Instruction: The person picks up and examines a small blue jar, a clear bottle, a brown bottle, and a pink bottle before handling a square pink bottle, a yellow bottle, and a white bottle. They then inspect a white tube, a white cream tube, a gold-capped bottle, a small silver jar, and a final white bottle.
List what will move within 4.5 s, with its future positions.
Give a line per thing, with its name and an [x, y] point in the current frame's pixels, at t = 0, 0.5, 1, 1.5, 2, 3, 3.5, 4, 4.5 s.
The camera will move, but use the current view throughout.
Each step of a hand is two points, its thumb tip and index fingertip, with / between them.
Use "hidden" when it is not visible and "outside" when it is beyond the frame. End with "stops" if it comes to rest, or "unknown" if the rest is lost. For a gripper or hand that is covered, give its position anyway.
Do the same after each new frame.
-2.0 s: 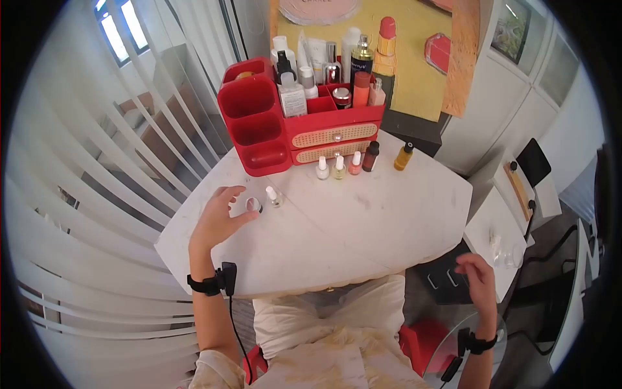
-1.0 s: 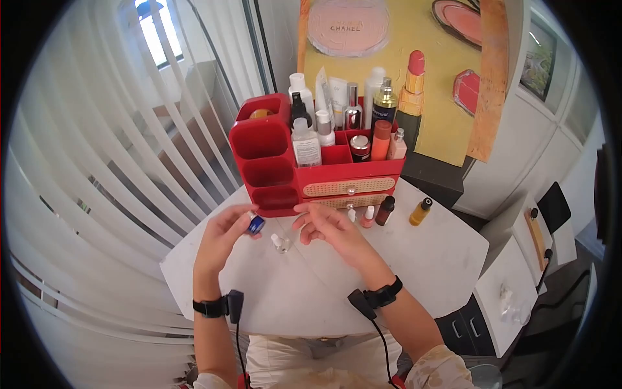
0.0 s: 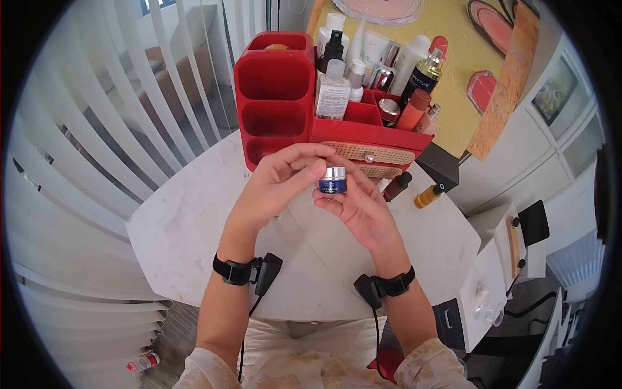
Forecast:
small blue jar with silver lid: [332, 180] [340, 174] [342, 175] [340, 177] [338, 177] [342, 175] [358, 170] [368, 98] [354, 108]
left hand: [323, 164]/[334, 150] [332, 183]/[332, 155] [329, 174]/[329, 148] [325, 169]/[327, 147] [329, 187]/[332, 145] [335, 184]/[332, 150] [293, 155]/[313, 134] [176, 135]/[248, 118] [170, 135]/[238, 119]
right hand: [350, 179]/[331, 156] [364, 169]/[337, 168] [364, 165]/[335, 170] [361, 173]/[337, 155] [355, 179]/[342, 154] [356, 180]/[345, 153] [367, 179]/[367, 152] [365, 100]/[375, 87] [354, 113]/[362, 106]

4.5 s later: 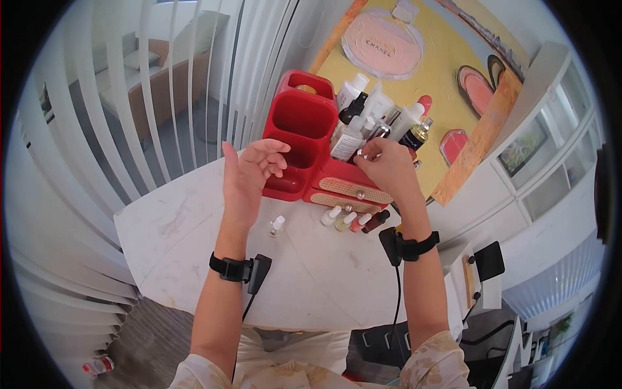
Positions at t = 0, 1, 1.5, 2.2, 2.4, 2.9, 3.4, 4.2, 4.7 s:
clear nail polish bottle with white cap: [277, 227] [277, 227] [302, 194] [306, 205] [305, 204] [307, 206] [311, 204] [307, 206] [307, 209]
left hand: [219, 143]/[281, 146] [220, 140]/[275, 148] [271, 148]/[289, 158] [312, 183]/[311, 187] [315, 187]/[311, 188] [316, 186]/[315, 190] [309, 178]/[315, 185] [310, 179]/[312, 183] [310, 177]/[309, 185]
right hand: [361, 159]/[367, 155] [276, 241]/[277, 213] [312, 199]/[299, 190] [317, 210]/[304, 196] [311, 212]/[304, 198] [308, 214]/[307, 203] [324, 208]/[304, 199] [323, 207]/[302, 198] [324, 206]/[299, 201]

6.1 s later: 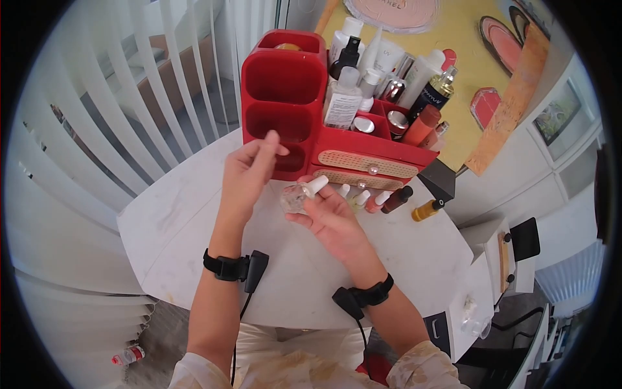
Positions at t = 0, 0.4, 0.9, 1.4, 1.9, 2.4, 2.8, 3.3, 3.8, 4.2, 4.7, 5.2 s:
clear nail polish bottle with white cap: [301, 194] [305, 196] [321, 194] [312, 179] [325, 172] [327, 184] [382, 158] [410, 131] [402, 126] [399, 123] stops
yellow bottle with black cap: [427, 210] [427, 210] [427, 210] [427, 210] [427, 210] [427, 210] [427, 210] [427, 210] [427, 210] [427, 210] [427, 210] [440, 202]
left hand: [273, 136]/[284, 155] [265, 131]/[281, 155] [288, 157]/[295, 158] [313, 198]/[314, 166] [313, 191]/[313, 165] [308, 186]/[311, 175] [286, 153]/[303, 164] [284, 149]/[304, 164] [285, 151]/[305, 164] [283, 149]/[304, 164] [289, 150]/[311, 169] [297, 155]/[316, 173]
right hand: [310, 203]/[299, 178] [324, 199]/[308, 177] [344, 184]/[308, 186] [341, 180]/[308, 184] [339, 186]/[327, 163] [334, 187]/[328, 174] [395, 163]/[396, 151] [417, 131]/[423, 124] [400, 128]/[405, 118] [408, 122]/[413, 106] [441, 210]/[451, 191] [443, 201]/[447, 189]

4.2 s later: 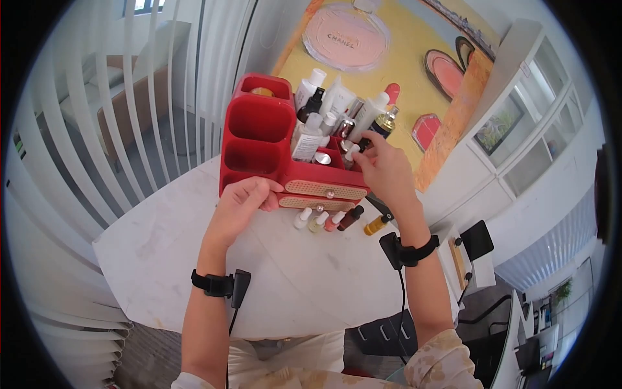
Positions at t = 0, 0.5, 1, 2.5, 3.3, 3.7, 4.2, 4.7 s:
yellow bottle with black cap: [377, 225] [377, 225] [388, 215] [382, 161] [368, 152] [363, 156] [364, 157] [366, 160]
left hand: [265, 180]/[280, 192] [269, 181]/[284, 195] [275, 185]/[288, 199] [292, 200]/[298, 201] [290, 198]/[297, 201] stops
right hand: [359, 155]/[363, 142] [390, 222]/[397, 206] [390, 214]/[393, 204] [383, 165]/[393, 149] [376, 153]/[374, 128] [368, 160]/[365, 136] [372, 155]/[369, 141] [390, 160]/[400, 142]

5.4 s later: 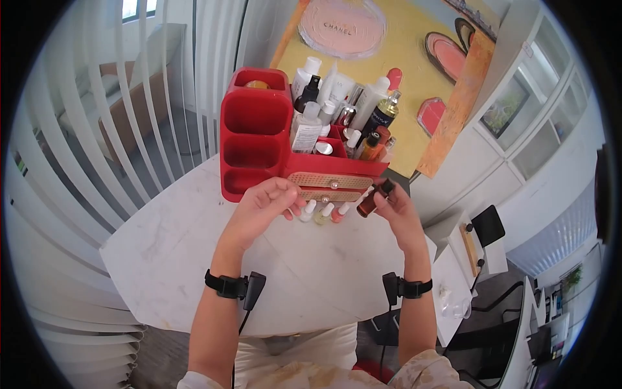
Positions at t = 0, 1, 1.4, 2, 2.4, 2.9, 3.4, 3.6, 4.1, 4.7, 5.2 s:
brown bottle with black cap and white label: [374, 198] [283, 208] [281, 211] [280, 213] [285, 209] [295, 200] [294, 200] [295, 200] [294, 200] [281, 210] [281, 212]
left hand: [292, 188]/[300, 193] [266, 177]/[283, 183] [269, 181]/[282, 184] [272, 183]/[280, 187] [276, 186]/[280, 174] [284, 203]/[276, 168] [285, 204]/[277, 167] [283, 204]/[275, 168] [283, 204]/[277, 168] [266, 180]/[278, 179] [270, 181]/[278, 185]
right hand: [378, 194]/[376, 179] [292, 217]/[279, 199] [290, 221]/[274, 206] [290, 223]/[274, 205] [295, 218]/[279, 201] [303, 209]/[293, 194] [303, 209]/[293, 195] [302, 210]/[294, 196] [302, 209]/[293, 195] [297, 213]/[277, 201] [293, 221]/[274, 205]

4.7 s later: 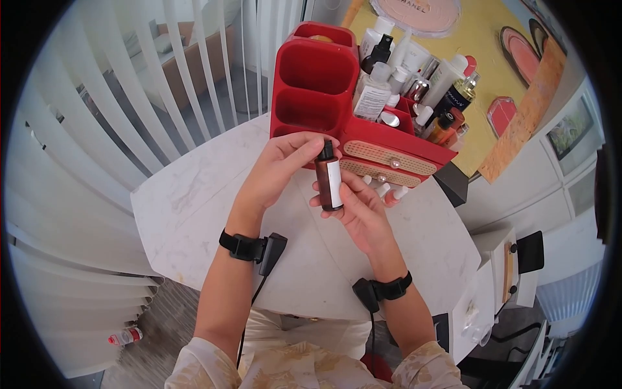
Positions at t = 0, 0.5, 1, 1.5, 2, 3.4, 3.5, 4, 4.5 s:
brown bottle with black cap and white label: [328, 177] [329, 180] [324, 184] [337, 172] [342, 142] [324, 169] [325, 169] [327, 167] [326, 177]
left hand: [318, 139]/[332, 143] [322, 142]/[331, 148] [328, 147]/[333, 151] [321, 133]/[323, 148] [329, 146]/[346, 157] [311, 131]/[315, 129] [312, 131]/[318, 130] [308, 124]/[324, 134] [317, 135]/[334, 140]
right hand: [346, 185]/[327, 167] [340, 192]/[323, 171] [332, 198]/[319, 172] [367, 181]/[346, 156] [396, 187]/[360, 147] [345, 185]/[323, 176] [347, 184]/[323, 178] [349, 187]/[325, 185] [330, 198]/[318, 173]

